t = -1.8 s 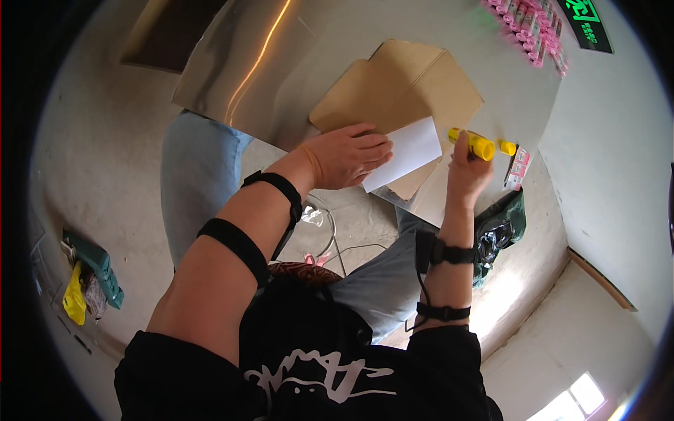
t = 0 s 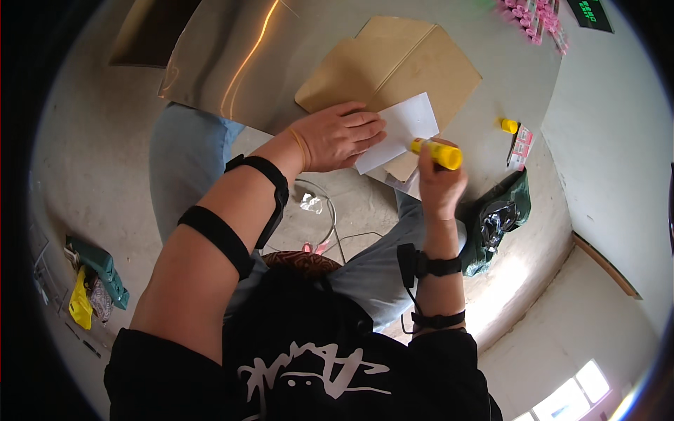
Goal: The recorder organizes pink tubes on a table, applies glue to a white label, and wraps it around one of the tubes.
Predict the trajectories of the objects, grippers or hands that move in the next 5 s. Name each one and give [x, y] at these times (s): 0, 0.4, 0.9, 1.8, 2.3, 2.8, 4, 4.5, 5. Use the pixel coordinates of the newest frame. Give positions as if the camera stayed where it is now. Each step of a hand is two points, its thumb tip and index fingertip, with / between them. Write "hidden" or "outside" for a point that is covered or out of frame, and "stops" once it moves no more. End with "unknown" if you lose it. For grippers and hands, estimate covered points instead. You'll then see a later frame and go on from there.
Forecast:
yellow glue stick: [437, 153] [464, 151] [483, 150] [434, 142] [440, 148] [450, 138] [450, 90] [466, 137] [451, 101]
right hand: [433, 142]/[442, 140] [448, 141]/[453, 138] [469, 140]/[470, 139] [415, 134]/[428, 130] [421, 139]/[434, 135] [432, 131]/[442, 130] [432, 90]/[444, 95] [454, 132]/[461, 132] [432, 98]/[442, 101]

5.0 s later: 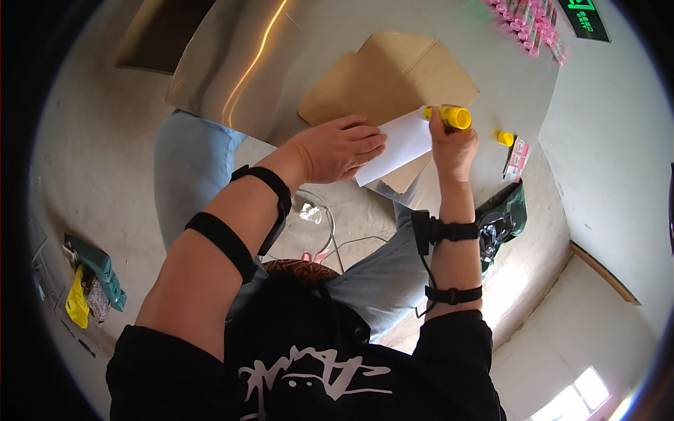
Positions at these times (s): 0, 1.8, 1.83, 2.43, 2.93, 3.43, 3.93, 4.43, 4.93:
yellow glue stick: [448, 116] [442, 152] [445, 149] [501, 174] [485, 147] [504, 161] stops
pink plastic roll: hidden hidden hidden hidden hidden hidden hidden [467, 213] [468, 228]
black plastic bag: [495, 234] [495, 234] [495, 234] [495, 234] [495, 234] [495, 234] [475, 249] [477, 247] [484, 257]
left hand: [356, 166]/[382, 150] [354, 162]/[379, 147] [352, 162]/[378, 148] [354, 159]/[378, 147] [356, 157]/[373, 146] [382, 166]/[394, 156] [462, 267]/[475, 255] [443, 263]/[452, 252] [447, 269]/[459, 260]
right hand: [429, 113]/[439, 115] [437, 146]/[447, 143] [434, 146]/[444, 141] [496, 176]/[511, 172] [473, 146]/[494, 146] [493, 243]/[492, 237] [437, 278]/[434, 276] [453, 235]/[458, 228] [466, 241]/[468, 238]

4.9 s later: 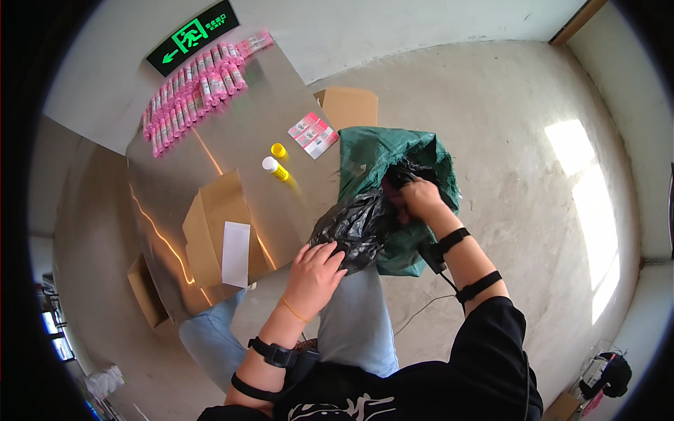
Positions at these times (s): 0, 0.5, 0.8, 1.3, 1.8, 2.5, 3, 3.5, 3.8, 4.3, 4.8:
pink plastic roll: [395, 198] [367, 252] [239, 322] [206, 326] [224, 318] [234, 315] [221, 325] [230, 318] [233, 308] stops
black plastic bag: [355, 226] [341, 232] stops
left hand: [342, 271]/[342, 254] [331, 302]/[325, 266] [219, 344]/[228, 287] [192, 335]/[194, 310] [233, 330]/[226, 310] [228, 331]/[228, 317] [211, 328]/[217, 315] [213, 308]/[223, 309] [221, 310]/[217, 306] [225, 312]/[206, 301] [225, 311]/[209, 299]
right hand: [410, 205]/[408, 201] [390, 284]/[376, 270] [277, 341]/[263, 335] [238, 347]/[236, 329] [241, 334]/[238, 303] [254, 315]/[254, 301] [228, 335]/[223, 318] [236, 328]/[228, 313] [253, 304]/[256, 294] [251, 305]/[249, 297] [255, 308]/[249, 298]

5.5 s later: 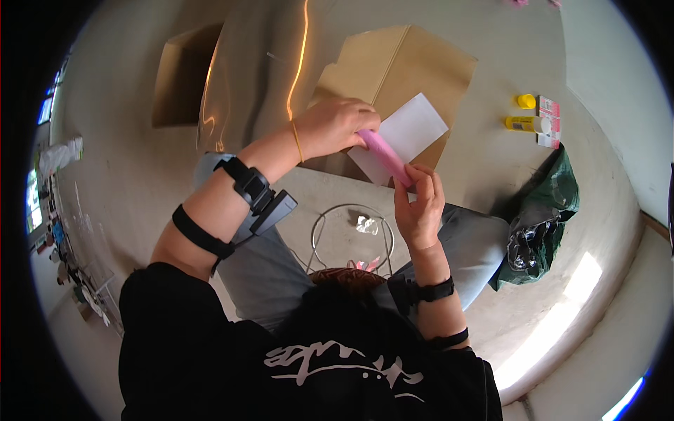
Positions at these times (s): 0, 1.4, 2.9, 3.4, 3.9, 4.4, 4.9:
pink plastic roll: [385, 157] [381, 151] [381, 153] [385, 151] [389, 145] [390, 141] [385, 138]
white paper label: [400, 137] [400, 137] [400, 137] [407, 135] [409, 130] stops
left hand: [366, 143]/[371, 128] [358, 161]/[362, 150] [378, 156]/[374, 138] [383, 149]/[380, 136] [390, 138]/[389, 117] [388, 130]/[384, 112] [367, 150]/[368, 146]
right hand: [401, 179]/[410, 169] [400, 185]/[400, 166] [398, 182]/[400, 169] [397, 171]/[404, 171] [410, 162]/[413, 154] [394, 166]/[402, 145] [391, 165]/[397, 152]

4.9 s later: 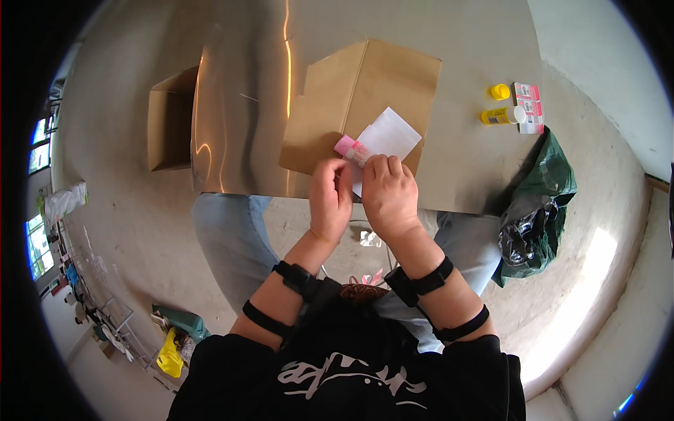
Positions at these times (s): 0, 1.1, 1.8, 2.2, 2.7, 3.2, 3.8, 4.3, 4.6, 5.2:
pink plastic roll: [361, 157] [382, 219] [365, 295] [383, 344] [380, 365] [370, 377] [363, 384] [367, 386] [363, 383] [358, 393]
white paper label: [381, 142] [397, 185] [380, 243] [388, 299] [386, 325] [382, 340] [374, 347] [377, 351] [374, 349] [363, 360]
left hand: [345, 171]/[345, 167] [397, 247]/[397, 219] [362, 291]/[370, 266] [364, 353]/[368, 323] [360, 374]/[373, 343] [353, 385]/[367, 362] [340, 387]/[360, 372] [341, 383]/[365, 373] [341, 380]/[363, 371] [332, 383]/[358, 381]
right hand: [371, 182]/[374, 169] [411, 241]/[419, 224] [407, 324]/[393, 317] [420, 358]/[420, 311] [417, 373]/[417, 354] [409, 385]/[409, 368] [401, 390]/[404, 377] [403, 391]/[408, 384] [402, 387]/[399, 374] [392, 396]/[388, 390]

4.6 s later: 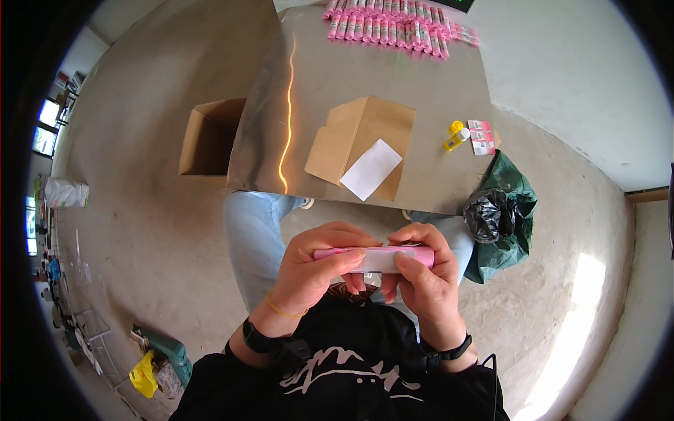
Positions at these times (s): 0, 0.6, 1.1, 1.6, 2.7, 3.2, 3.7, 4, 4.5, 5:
left hand: [358, 253]/[373, 248] [350, 260]/[370, 252] [356, 253]/[374, 241] [361, 250]/[379, 242] [361, 244]/[381, 239] [361, 242]/[381, 235] [358, 245]/[377, 242] stops
right hand: [403, 254]/[400, 245] [397, 263]/[393, 253] [402, 254]/[396, 252] [405, 251]/[400, 247] [404, 242]/[401, 238] [406, 240]/[403, 237] [406, 243]/[402, 240] [408, 243]/[404, 240] [410, 242]/[405, 233] [390, 266]/[395, 240]

